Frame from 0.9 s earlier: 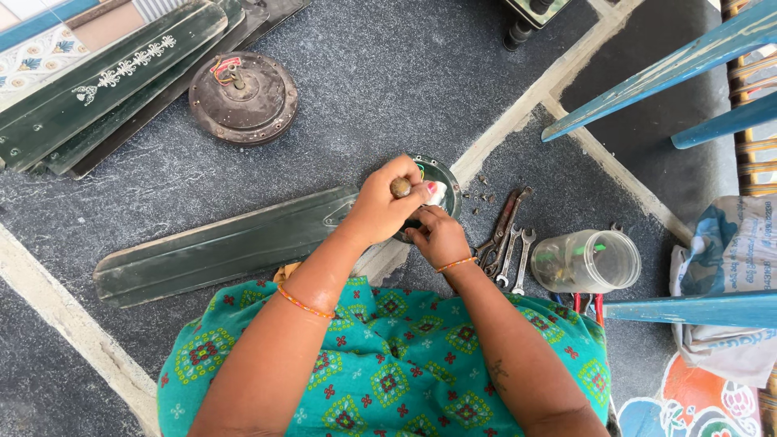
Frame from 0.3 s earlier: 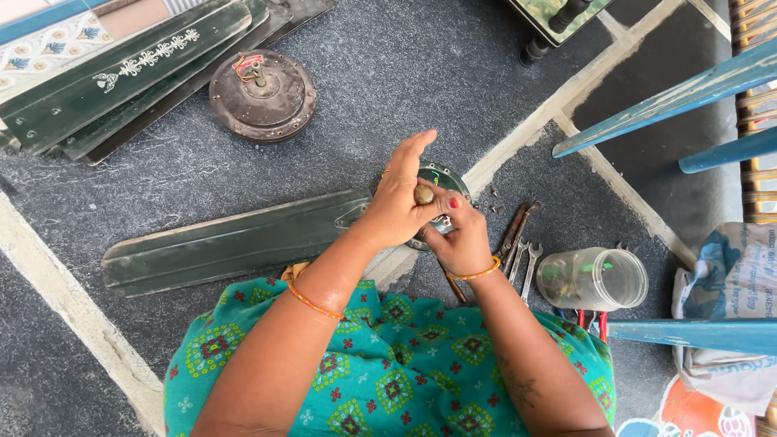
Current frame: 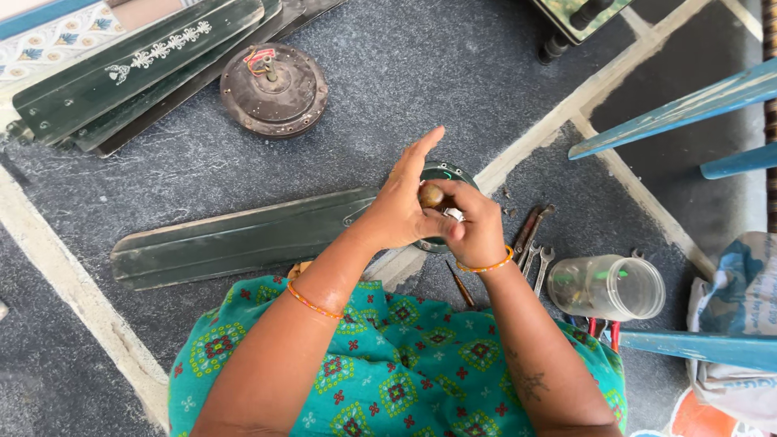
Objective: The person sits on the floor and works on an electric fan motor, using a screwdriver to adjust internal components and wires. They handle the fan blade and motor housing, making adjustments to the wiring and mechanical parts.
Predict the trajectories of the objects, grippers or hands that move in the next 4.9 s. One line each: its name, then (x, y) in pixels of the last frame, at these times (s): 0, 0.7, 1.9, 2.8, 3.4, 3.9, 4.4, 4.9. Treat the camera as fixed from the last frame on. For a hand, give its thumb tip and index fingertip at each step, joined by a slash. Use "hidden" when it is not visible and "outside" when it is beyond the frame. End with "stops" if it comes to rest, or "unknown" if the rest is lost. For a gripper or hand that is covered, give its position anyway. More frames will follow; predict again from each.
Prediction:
amber-handled screwdriver: (430, 197) (450, 190) (450, 194) (452, 195) (451, 200) (445, 199) stops
left hand: (458, 231)/(435, 131) (398, 220)/(402, 205) (394, 216)/(399, 213) (396, 221)/(399, 211) (406, 221)/(405, 210) (417, 221)/(415, 210) stops
right hand: (428, 208)/(433, 184) (454, 198)/(473, 164) (452, 203)/(472, 171) (452, 199)/(480, 176) (462, 198)/(460, 186) (450, 202)/(454, 184) (447, 202)/(469, 183) (456, 196)/(457, 180)

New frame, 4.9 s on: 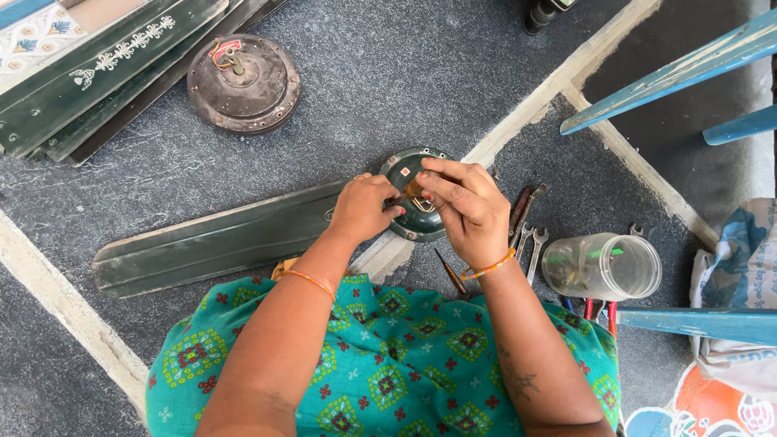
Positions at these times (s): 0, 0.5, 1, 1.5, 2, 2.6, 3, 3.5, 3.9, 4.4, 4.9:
amber-handled screwdriver: (412, 191) (426, 188) (421, 188) (418, 190) (420, 187) (407, 191) (412, 189) (413, 194) (400, 193) (397, 199) (415, 195)
right hand: (425, 192)/(422, 175) (413, 193)/(442, 171) (429, 188)/(442, 160) (420, 197)/(437, 166) (420, 195)/(435, 164) (408, 201)/(418, 173) (417, 198)/(429, 173) (403, 196)/(428, 178) (424, 199)/(401, 172) (407, 205)/(402, 177) (399, 196)/(421, 181)

